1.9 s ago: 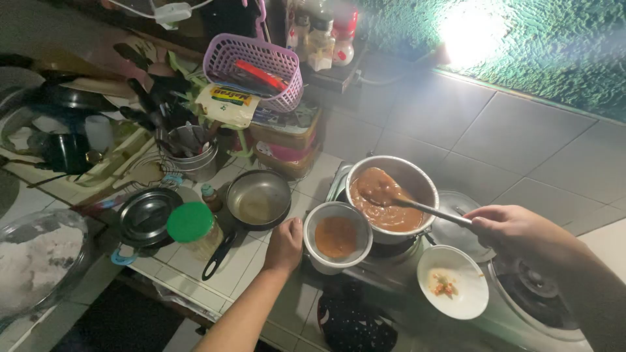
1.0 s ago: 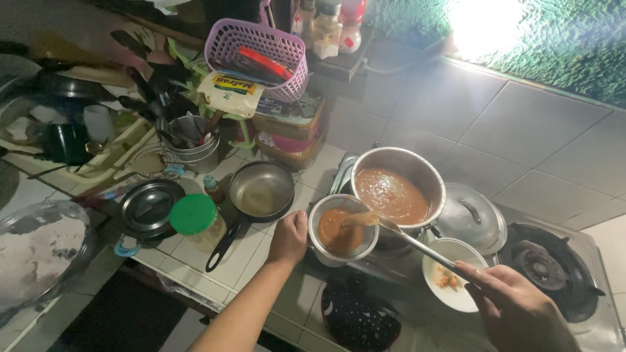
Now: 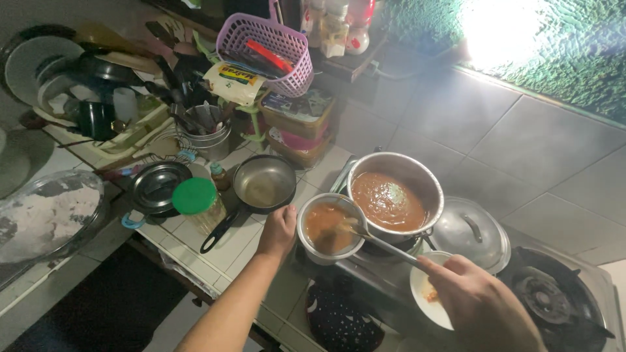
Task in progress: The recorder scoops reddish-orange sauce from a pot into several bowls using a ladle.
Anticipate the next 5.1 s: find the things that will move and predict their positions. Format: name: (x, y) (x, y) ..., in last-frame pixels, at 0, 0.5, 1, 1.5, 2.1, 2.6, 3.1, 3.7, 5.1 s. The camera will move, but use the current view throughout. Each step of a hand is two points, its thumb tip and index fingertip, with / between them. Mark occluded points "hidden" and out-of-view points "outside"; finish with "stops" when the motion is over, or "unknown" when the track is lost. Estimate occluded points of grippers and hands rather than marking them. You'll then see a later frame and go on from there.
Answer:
long-handled ladle: (385, 246) (382, 248) (373, 241) (384, 255) (387, 261) (374, 248) (393, 259) (375, 230) (391, 256)
right hand: (442, 291)/(418, 261) (450, 293)/(417, 267) (427, 282)/(404, 257) (444, 292)/(419, 274) (442, 301)/(422, 282) (430, 290)/(405, 265) (452, 297)/(431, 277) (426, 278)/(407, 249) (454, 296)/(425, 276)

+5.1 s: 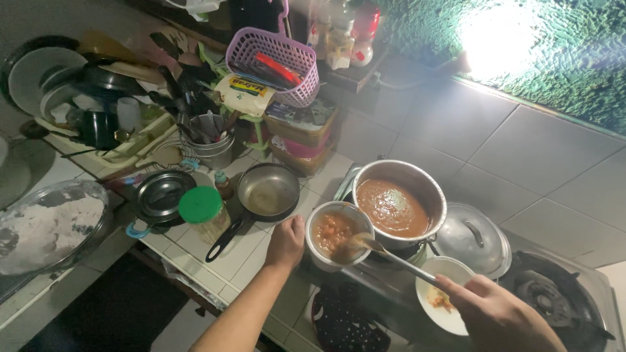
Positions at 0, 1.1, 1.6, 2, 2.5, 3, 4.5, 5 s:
long-handled ladle: (405, 264) (392, 258) (397, 243) (401, 266) (388, 253) (401, 260) (394, 256) (399, 273)
right hand: (468, 303)/(440, 283) (453, 300)/(426, 278) (448, 287)/(432, 264) (436, 283)/(469, 325) (440, 294)/(415, 271) (472, 305)/(443, 280) (455, 292)/(430, 275) (436, 292)/(474, 349)

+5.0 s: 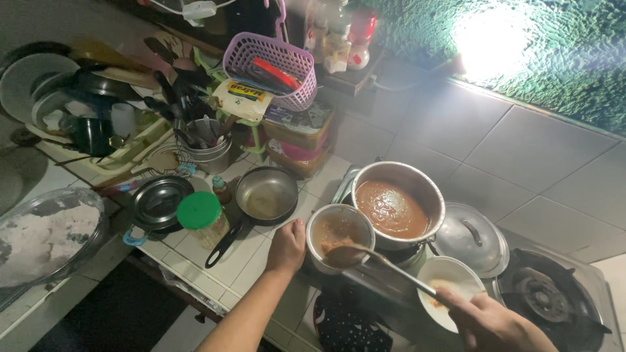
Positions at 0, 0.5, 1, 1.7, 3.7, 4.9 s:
long-handled ladle: (399, 271) (387, 242) (395, 258) (398, 258) (398, 267) (385, 242)
right hand: (437, 288)/(475, 343) (447, 288)/(422, 260) (458, 296)/(434, 279) (453, 300)/(437, 279) (443, 288)/(458, 316) (444, 288)/(422, 261)

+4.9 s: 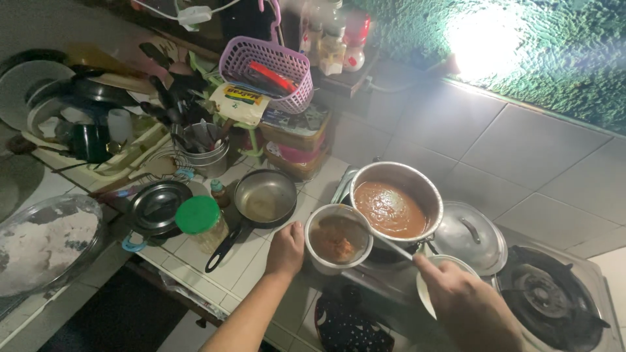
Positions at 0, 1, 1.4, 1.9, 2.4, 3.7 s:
long-handled ladle: (385, 242) (398, 256) (397, 245) (387, 252) (405, 272) (381, 252)
right hand: (445, 286)/(423, 259) (469, 298)/(436, 271) (465, 289)/(435, 264) (453, 293)/(421, 265) (451, 302)/(472, 327) (419, 316)/(406, 285)

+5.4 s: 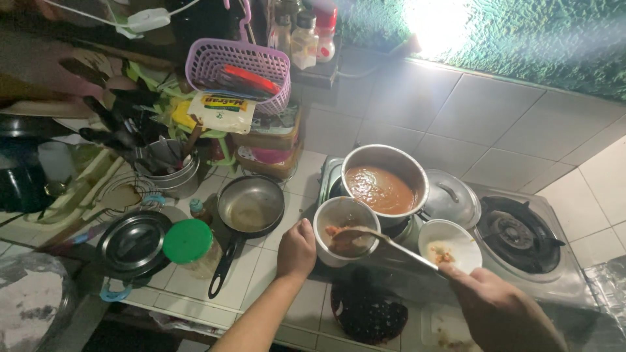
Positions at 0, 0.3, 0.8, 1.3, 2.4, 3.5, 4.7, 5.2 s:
long-handled ladle: (403, 250) (398, 243) (392, 224) (390, 244) (409, 238) (483, 268) (438, 196) (400, 167)
right hand: (443, 268)/(451, 281) (452, 280)/(430, 254) (452, 268)/(428, 240) (440, 264)/(431, 275) (463, 249)/(444, 252) (533, 303)/(521, 300) (476, 197)/(463, 200) (434, 180)/(424, 176)

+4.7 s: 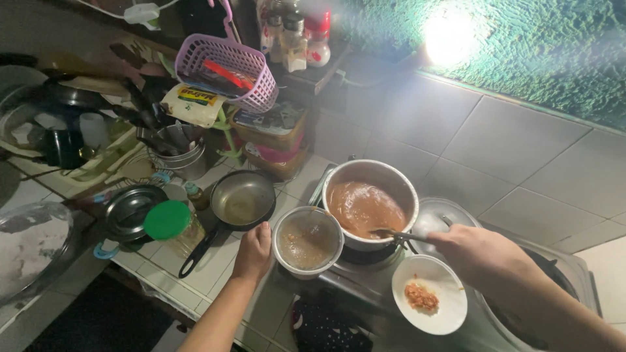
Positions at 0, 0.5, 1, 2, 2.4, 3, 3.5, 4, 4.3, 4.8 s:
long-handled ladle: (411, 237) (386, 194) (393, 232) (417, 212) (411, 218) (380, 196) (406, 238) (391, 194) (406, 224) (400, 220)
right hand: (454, 248)/(438, 248) (421, 217)/(410, 211) (410, 231)/(412, 240) (446, 256)/(441, 238) (440, 257)/(435, 246) (407, 218)/(400, 214) (461, 253)/(436, 246) (433, 215)/(418, 204) (435, 222)/(430, 222) (435, 232)/(428, 231)

